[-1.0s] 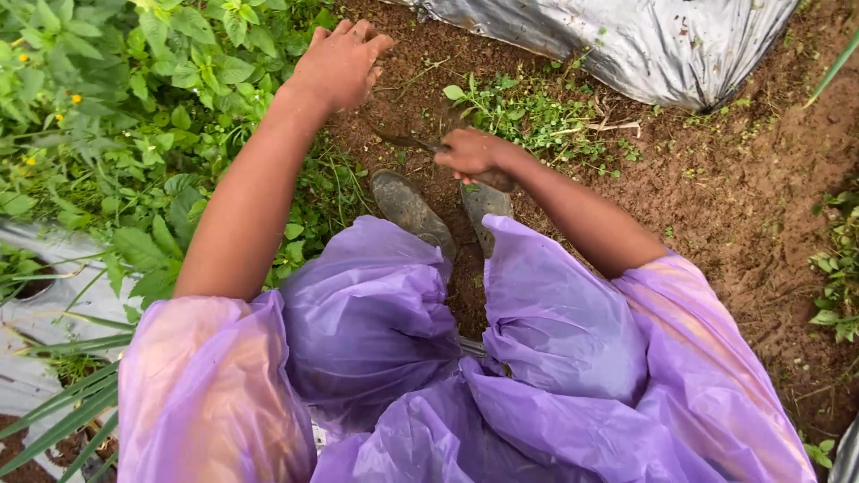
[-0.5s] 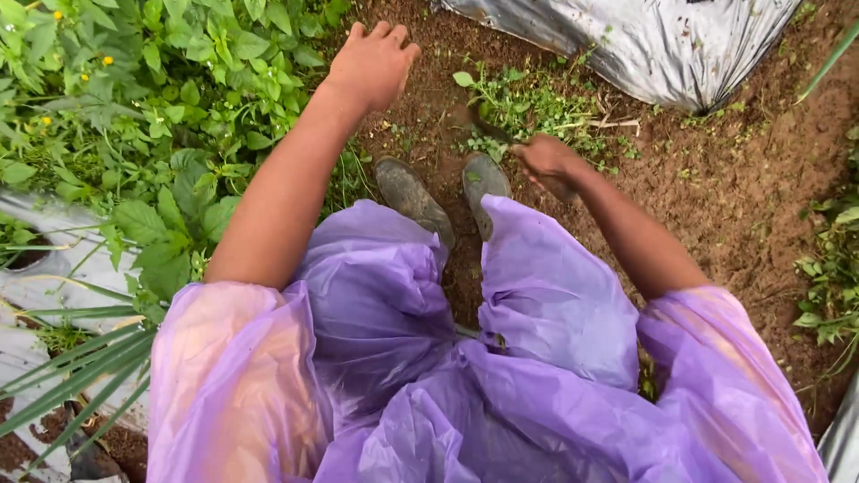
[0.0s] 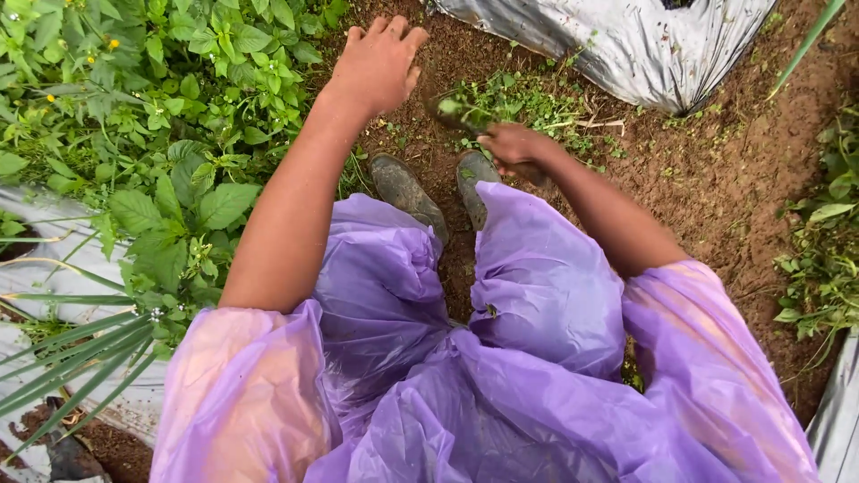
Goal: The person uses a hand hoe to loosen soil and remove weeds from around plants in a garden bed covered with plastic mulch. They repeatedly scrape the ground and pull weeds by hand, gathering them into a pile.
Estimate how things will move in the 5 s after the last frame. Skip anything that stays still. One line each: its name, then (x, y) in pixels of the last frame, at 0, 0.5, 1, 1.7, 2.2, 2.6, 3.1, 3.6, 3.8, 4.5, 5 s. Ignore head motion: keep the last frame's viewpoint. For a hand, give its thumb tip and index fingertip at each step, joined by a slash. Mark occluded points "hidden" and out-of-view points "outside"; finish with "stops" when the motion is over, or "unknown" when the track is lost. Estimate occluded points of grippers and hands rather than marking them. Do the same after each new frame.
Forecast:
small curved sickle: (468, 126) (514, 142) (458, 151) (513, 137) (489, 137) (518, 131) (495, 134) (582, 174) (547, 162) (591, 180) (472, 138)
small pile of green weeds: (523, 107) (529, 110) (518, 112) (524, 107) (513, 110) (530, 110) (537, 114) (585, 135) (578, 136) (604, 148) (591, 150)
left hand: (418, 70)/(422, 32) (409, 70)/(411, 41) (402, 68)/(405, 45) (404, 69)/(407, 46) (400, 73)/(400, 51) (404, 71)/(408, 44) (388, 87)/(391, 58) (373, 93)/(376, 69) (376, 95)/(379, 69) (371, 98)/(377, 75) (376, 102)/(378, 84)
right hand: (481, 140)/(480, 143) (537, 154)/(538, 172) (476, 156)/(489, 164) (533, 146)/(543, 162) (509, 143)/(524, 153) (538, 144)/(549, 170) (506, 144)/(511, 168) (587, 186)/(587, 208) (560, 181)/(553, 194) (605, 195)/(605, 223) (483, 159)/(492, 174)

